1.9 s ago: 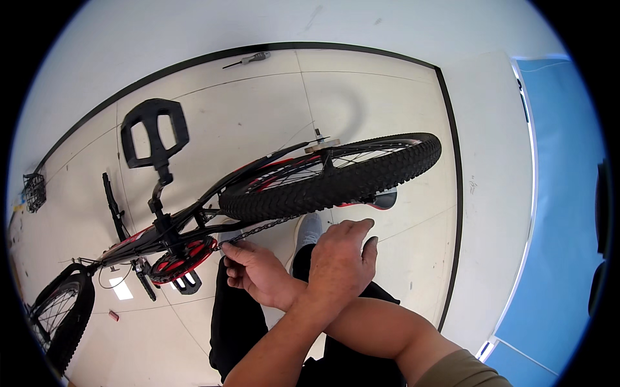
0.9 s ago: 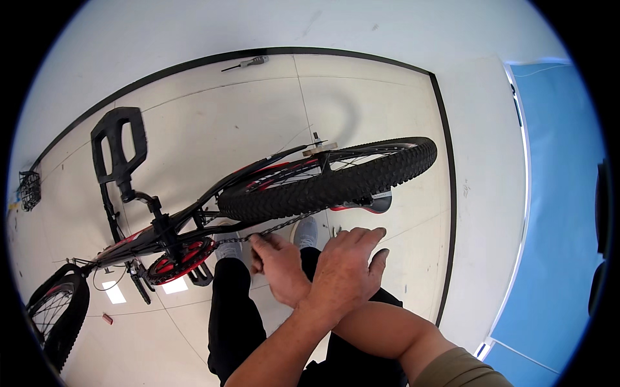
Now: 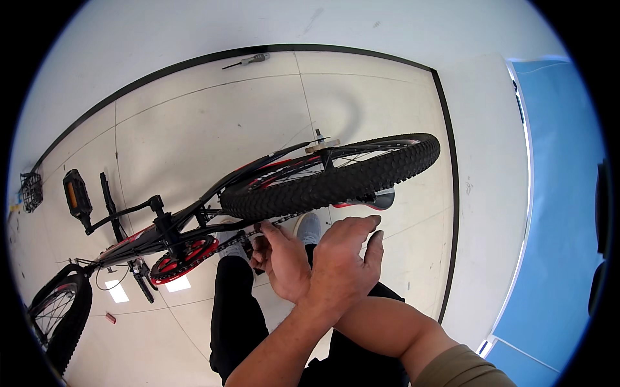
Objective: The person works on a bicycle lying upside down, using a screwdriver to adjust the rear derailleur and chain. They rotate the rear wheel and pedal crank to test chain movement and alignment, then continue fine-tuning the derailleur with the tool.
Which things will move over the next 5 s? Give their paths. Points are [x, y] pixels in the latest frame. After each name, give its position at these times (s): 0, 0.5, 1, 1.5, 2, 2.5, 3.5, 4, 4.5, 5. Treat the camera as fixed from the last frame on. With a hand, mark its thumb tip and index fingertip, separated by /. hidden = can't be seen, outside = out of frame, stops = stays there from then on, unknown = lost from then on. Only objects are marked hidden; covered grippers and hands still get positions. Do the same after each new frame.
bicycle chain: [260, 228] [287, 210] [283, 206] [242, 236] [264, 211] stops
black drive-side pedal and crank: [200, 278] [200, 278] [200, 278] [200, 278] [200, 278] [200, 278] [296, 298] [287, 283] [281, 280] [277, 273]
left hand: [376, 236]/[375, 219] [284, 212]/[278, 190] [278, 214]/[272, 194] [314, 219]/[307, 199] [312, 224]/[303, 203] [196, 327]/[177, 314] [212, 384]/[205, 378] [204, 381]/[197, 374] [204, 381]/[195, 374] [209, 381]/[199, 374]
right hand: [264, 223]/[258, 234] [247, 234]/[244, 229] [275, 229]/[269, 230] [262, 236]/[256, 234] [274, 238]/[263, 228] [327, 286]/[318, 277] [314, 319]/[309, 311] [310, 313]/[304, 303] [309, 317]/[305, 311] [307, 316]/[304, 309]

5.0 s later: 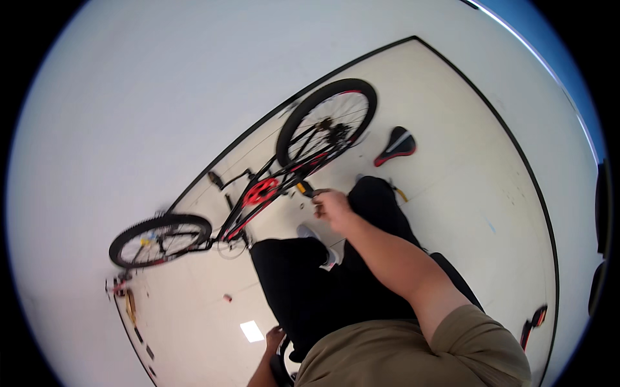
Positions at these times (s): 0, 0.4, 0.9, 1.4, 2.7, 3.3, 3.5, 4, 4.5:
black drive-side pedal and crank: [304, 188] [299, 188] [302, 188] [302, 188] [302, 188] [312, 205] [294, 216] [310, 201] [281, 192]
left hand: [285, 328]/[280, 325] [281, 329]/[279, 326] [287, 327]/[284, 325] [288, 326]/[284, 325] [227, 249]/[220, 242] [296, 169]/[293, 162] [292, 170]/[288, 163] [290, 173]/[288, 167] [253, 176]/[246, 169]
right hand: [313, 199]/[313, 197] [314, 195]/[311, 192] [319, 195]/[316, 191] [319, 195]/[316, 190] [318, 195]/[318, 194] [314, 211]/[321, 207] [296, 219]/[300, 220] [313, 207]/[316, 207] [286, 193]/[288, 196]

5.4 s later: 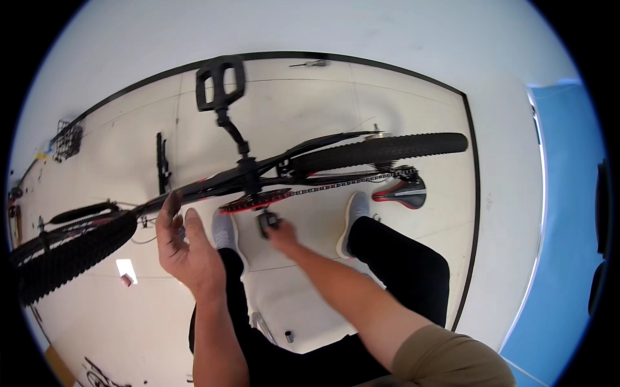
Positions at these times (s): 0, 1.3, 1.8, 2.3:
black drive-side pedal and crank: [268, 223] [207, 242] [298, 221] [236, 273]
bicycle front wheel: [73, 253] [57, 240] [59, 260] [55, 256]
right hand: [257, 232]/[266, 230] [207, 248]/[215, 244] [299, 228]/[302, 227] [235, 277]/[239, 276]

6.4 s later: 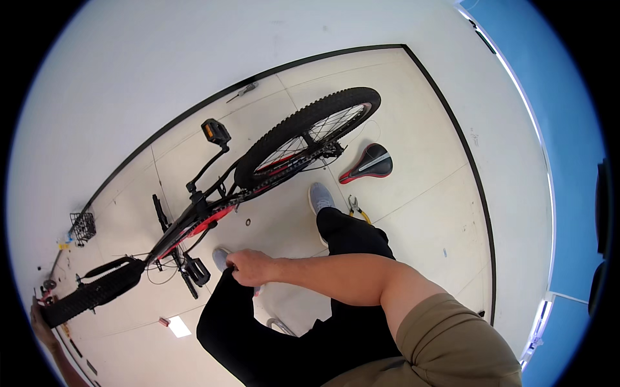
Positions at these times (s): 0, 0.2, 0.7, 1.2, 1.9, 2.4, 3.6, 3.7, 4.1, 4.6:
left hand: [36, 305]/[37, 298] [37, 301]/[35, 297] [38, 302]/[36, 304] [40, 301]/[36, 303] [42, 309]/[40, 320] [48, 305]/[48, 303] [56, 313]/[52, 314] [68, 304]/[54, 307] [49, 289]/[50, 304] [50, 279]/[54, 326]
right hand: [237, 272]/[232, 267] [247, 257]/[241, 252] [243, 258]/[238, 254] [251, 262]/[243, 255] [247, 259]/[241, 253] [248, 256]/[241, 252] [250, 260]/[244, 254] [252, 252]/[245, 249] [248, 254]/[244, 250] [244, 257]/[238, 252]

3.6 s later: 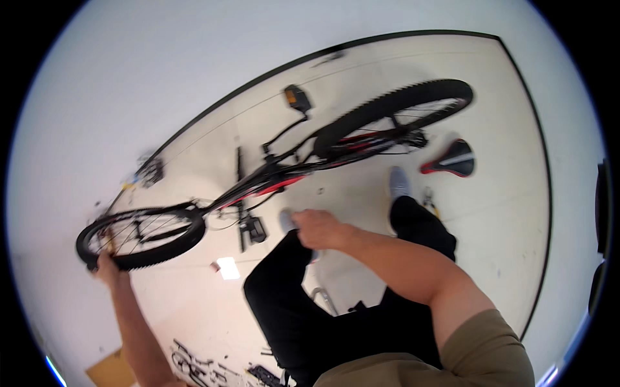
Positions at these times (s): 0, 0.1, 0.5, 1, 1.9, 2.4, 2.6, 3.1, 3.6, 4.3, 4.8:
bicycle front wheel: [140, 237] [147, 233] [143, 232] [140, 231] [144, 229] [156, 226] stops
left hand: [102, 252]/[97, 252] [116, 245]/[101, 246] [99, 230]/[97, 243] [101, 223]/[95, 264] [107, 232]/[106, 247] [339, 208]/[337, 194] [347, 210]/[343, 199] [352, 205]/[348, 193] [344, 199]/[341, 187] [343, 195]/[340, 183] [343, 195]/[340, 176]
right hand: [307, 233]/[302, 225] [310, 225]/[304, 220] [306, 226]/[303, 221] [301, 229]/[297, 222] [303, 228]/[300, 225] [308, 242]/[305, 235] [305, 251]/[304, 243] [299, 254]/[300, 243] stops

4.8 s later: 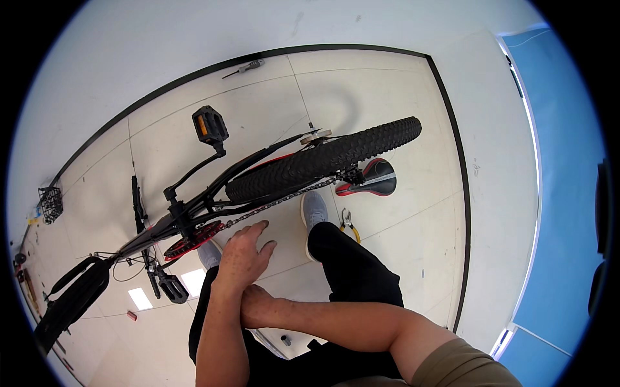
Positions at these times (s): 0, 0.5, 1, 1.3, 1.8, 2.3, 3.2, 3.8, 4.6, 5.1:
left hand: [272, 245]/[264, 221] [272, 244]/[261, 206] [277, 228]/[262, 212] [260, 210]/[267, 212] [267, 206]/[277, 209] [255, 205]/[263, 207] [247, 209]/[259, 212] [244, 213]/[254, 213] [238, 215]/[244, 214] [245, 212]/[254, 214]
right hand: [228, 315]/[228, 304] [231, 315]/[232, 307] [230, 313]/[232, 303] [239, 320]/[238, 310] [239, 317]/[239, 305] [240, 316]/[242, 308] [241, 317]/[242, 309] [238, 322]/[237, 313] [238, 321]/[240, 318] [240, 322]/[241, 318]

